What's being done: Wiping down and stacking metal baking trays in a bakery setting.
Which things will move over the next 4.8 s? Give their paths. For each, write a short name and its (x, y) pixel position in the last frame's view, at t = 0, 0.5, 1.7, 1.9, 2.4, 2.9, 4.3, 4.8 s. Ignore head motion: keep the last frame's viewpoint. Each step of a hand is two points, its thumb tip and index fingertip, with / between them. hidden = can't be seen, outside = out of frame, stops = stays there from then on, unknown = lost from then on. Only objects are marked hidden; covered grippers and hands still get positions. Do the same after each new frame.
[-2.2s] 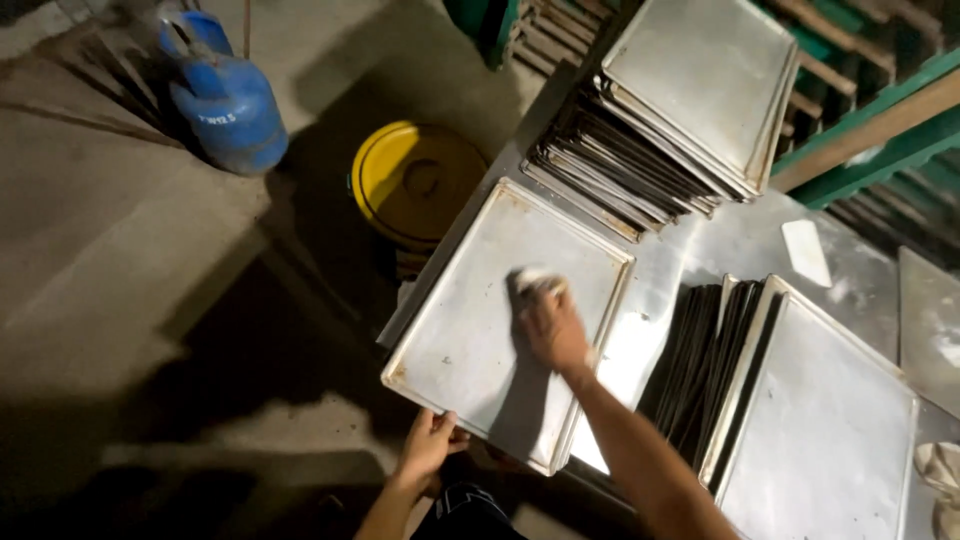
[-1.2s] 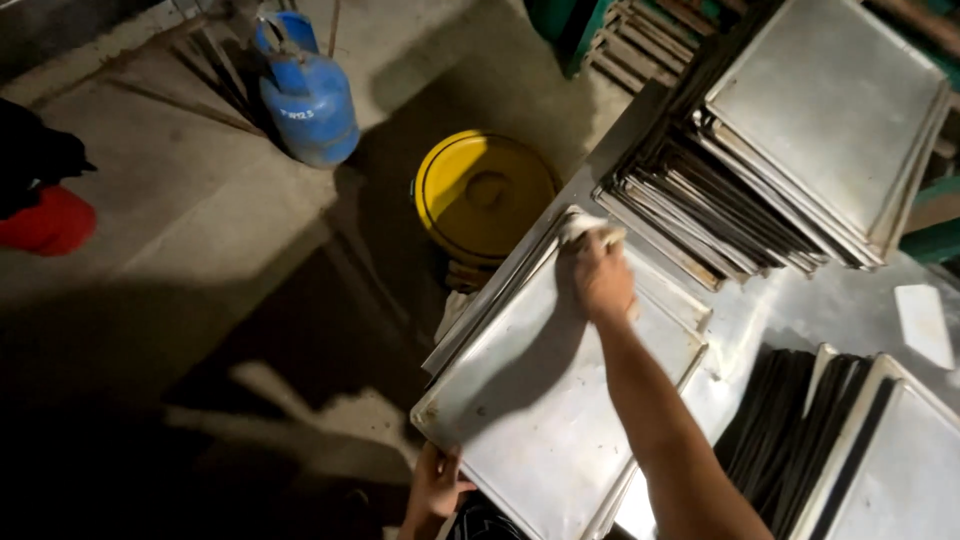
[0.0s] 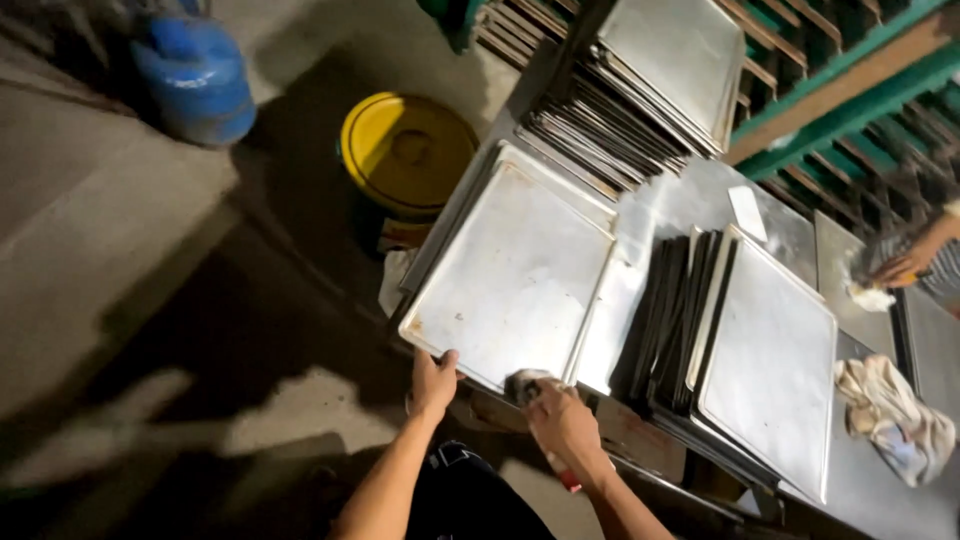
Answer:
white wiping rag with red print: (534, 391) (594, 272) (556, 181) (510, 202) (576, 377) (680, 420) (562, 234) (398, 266)
metal baking tray: (510, 280) (501, 300) (516, 305) (505, 309) (512, 277) (573, 236) (472, 293) (495, 276)
left hand: (455, 353)/(440, 337) (437, 373)/(418, 358) (436, 373)/(408, 364) (431, 379)/(409, 361) (481, 405)/(504, 369) (524, 335)/(553, 297) (431, 352)/(421, 337) (444, 355)/(446, 337)
right hand: (532, 407)/(536, 384) (587, 274)/(593, 266) (537, 195)/(550, 177) (500, 231)/(509, 203) (582, 379)/(590, 370) (687, 420)/(697, 416) (554, 251)/(556, 231) (427, 296)/(403, 270)

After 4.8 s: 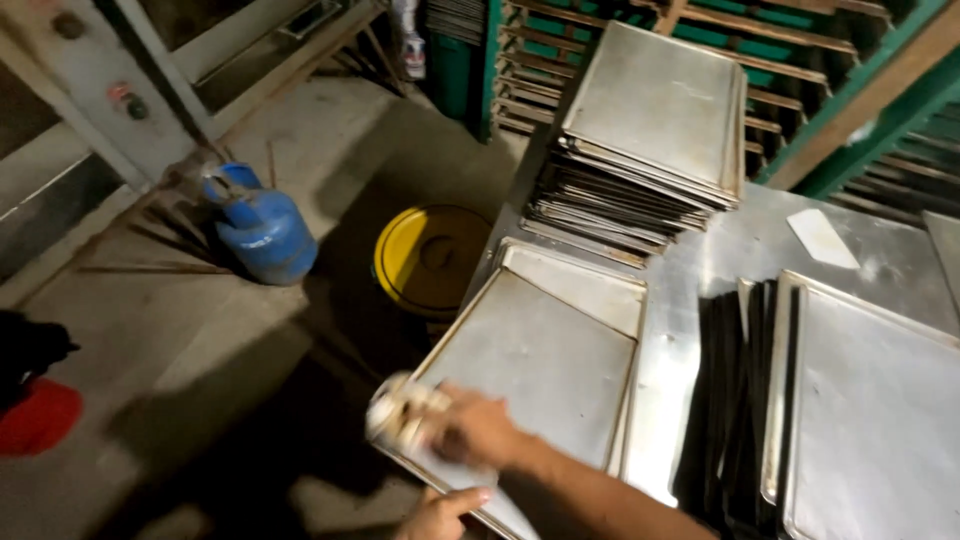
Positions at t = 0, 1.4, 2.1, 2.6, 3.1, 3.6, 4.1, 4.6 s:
white wiping rag with red print: (405, 415) outside outside outside outside outside (521, 437) (514, 431)
metal baking tray: (518, 397) (593, 382) outside (931, 515) (877, 434) (896, 437) stops
metal baking tray with brown spots: (585, 285) (585, 285) (585, 285) (585, 285) (585, 285) (552, 373) (533, 368) (532, 368)
left hand: (478, 493)/(482, 466) (495, 509)/(558, 460) (454, 496)/(465, 487) unknown
right hand: (439, 443)/(411, 419) outside/(597, 480) outside outside outside outside (512, 475)/(521, 437) (525, 461)/(519, 436)

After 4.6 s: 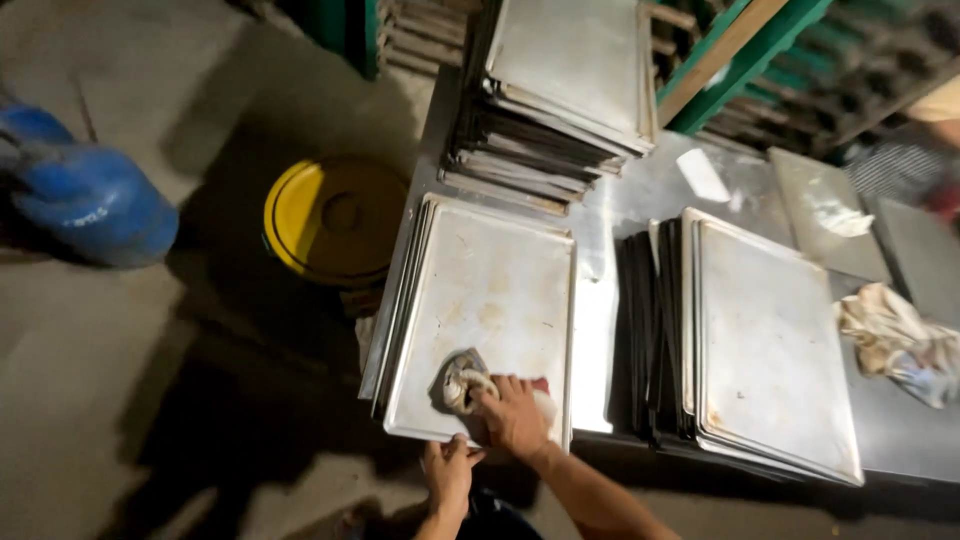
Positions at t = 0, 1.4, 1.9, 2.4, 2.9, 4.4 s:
white wiping rag with red print: (471, 384) (460, 323) (421, 374) (456, 210) (456, 181) (563, 363)
left hand: (461, 436)/(456, 428) (458, 418)/(454, 409) (457, 420)/(451, 411) (458, 427)/(443, 413) (466, 428)/(448, 412) (443, 420)/(443, 417)
right hand: (485, 410)/(477, 389) (477, 356)/(465, 326) (444, 390)/(422, 379) (472, 226)/(455, 214) (458, 195)/(452, 181) (560, 374)/(559, 353)

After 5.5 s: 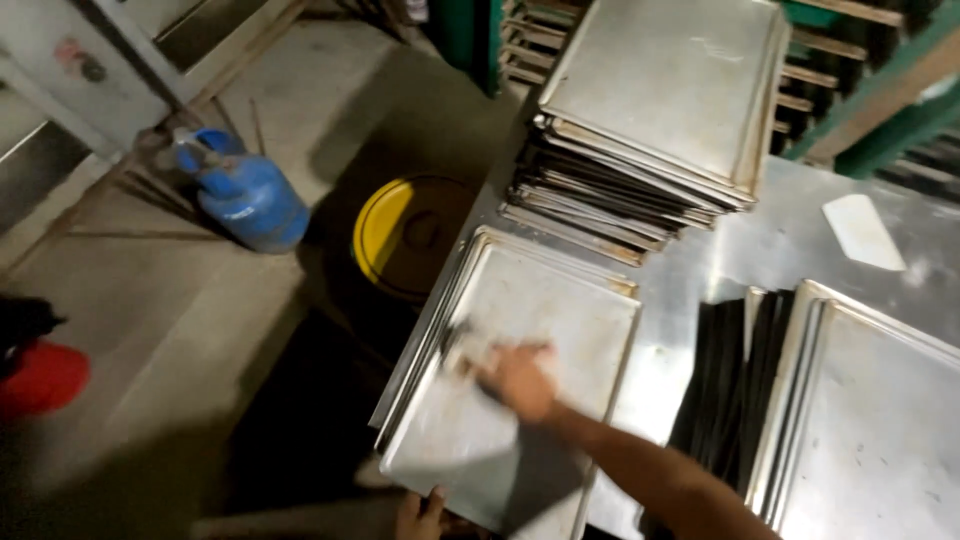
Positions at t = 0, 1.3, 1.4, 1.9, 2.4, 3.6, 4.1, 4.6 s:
white wiping rag with red print: (477, 357) outside outside outside (400, 450) (534, 329) (351, 414) (452, 263)
metal baking tray with brown spots: (513, 390) (499, 389) (506, 392) (510, 394) (470, 354) (444, 408) (449, 411) (454, 414)
left hand: (439, 482)/(430, 470) (452, 521)/(461, 499) outside/(478, 511) (489, 504)/(525, 472) (379, 429)/(430, 412) (402, 507)/(402, 473) unknown
right hand: (489, 375)/(467, 349) outside/(615, 526) outside outside (399, 495)/(427, 436) (533, 357)/(536, 313) (382, 429)/(368, 403) (446, 279)/(465, 261)

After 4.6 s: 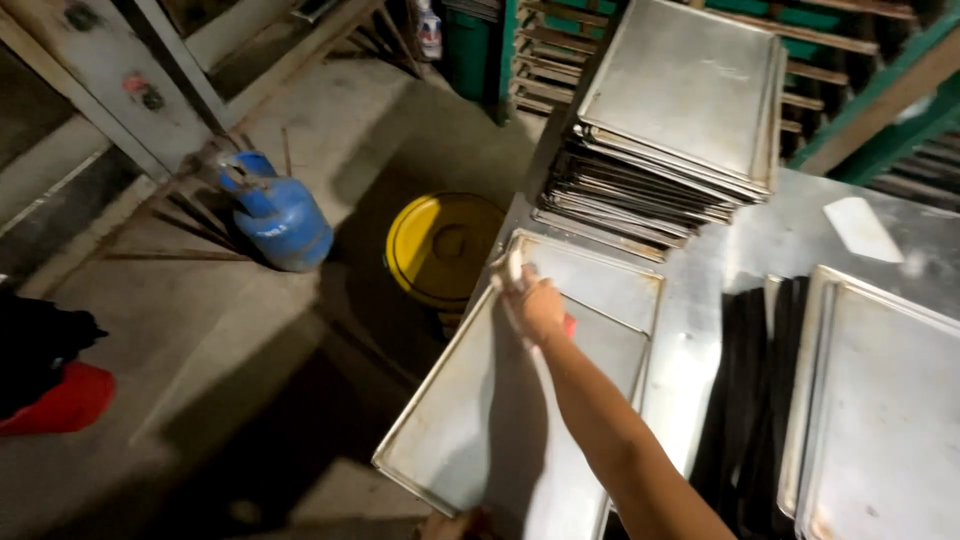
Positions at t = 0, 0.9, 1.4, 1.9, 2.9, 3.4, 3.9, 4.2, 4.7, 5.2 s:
white wiping rag with red print: (513, 276) (691, 523) outside outside (612, 411) (566, 436) (549, 450) (570, 412) (641, 275) (604, 311)
metal baking tray with brown spots: (518, 420) (595, 371) outside (958, 504) (954, 455) stops
metal baking tray with rusty corners: (597, 282) (597, 282) (597, 282) (597, 282) (597, 282) (572, 357) (574, 358) (580, 350) (594, 354) (575, 365)
left hand: (480, 527)/(472, 498) (527, 525)/(551, 473) outside outside (445, 538)/(438, 525) (535, 467)/(538, 464) (531, 459)/(513, 454) (524, 477)/(508, 474) (524, 483)/(502, 471) (529, 457)/(521, 452)
right hand: (507, 290)/(525, 275) (695, 527)/(721, 491) outside outside (627, 449)/(621, 413) (570, 477)/(577, 428) (560, 497)/(559, 444) (589, 448)/(580, 415) (656, 291)/(639, 271) (620, 327)/(619, 298)

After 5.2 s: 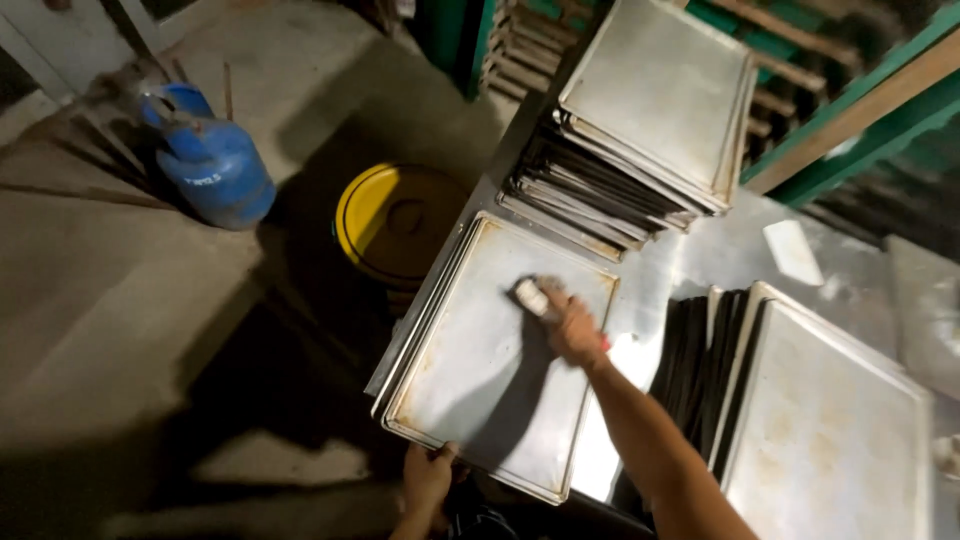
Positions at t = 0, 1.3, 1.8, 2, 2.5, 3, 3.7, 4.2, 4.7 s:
white wiping rag with red print: (540, 299) (506, 222) (519, 211) (509, 231) (419, 385) (551, 462) (600, 282) (489, 337) (550, 226)
metal baking tray with rusty corners: (504, 351) (516, 371) (515, 362) (515, 364) (510, 323) (508, 325) (498, 346) (492, 351) (488, 363)
left hand: (455, 440)/(447, 435) (455, 445)/(433, 434) (455, 446)/(433, 431) (457, 444)/(438, 428) (445, 412)/(460, 414) (444, 420)/(445, 434) (437, 435)/(433, 443) (432, 437)/(431, 444) (420, 439)/(419, 449)
right hand: (554, 315)/(555, 287) (530, 235)/(510, 219) (527, 223)/(522, 205) (513, 249)/(509, 221) (444, 400)/(415, 371) (550, 482)/(558, 443) (605, 273)/(609, 277) (506, 371)/(497, 345) (551, 245)/(549, 218)

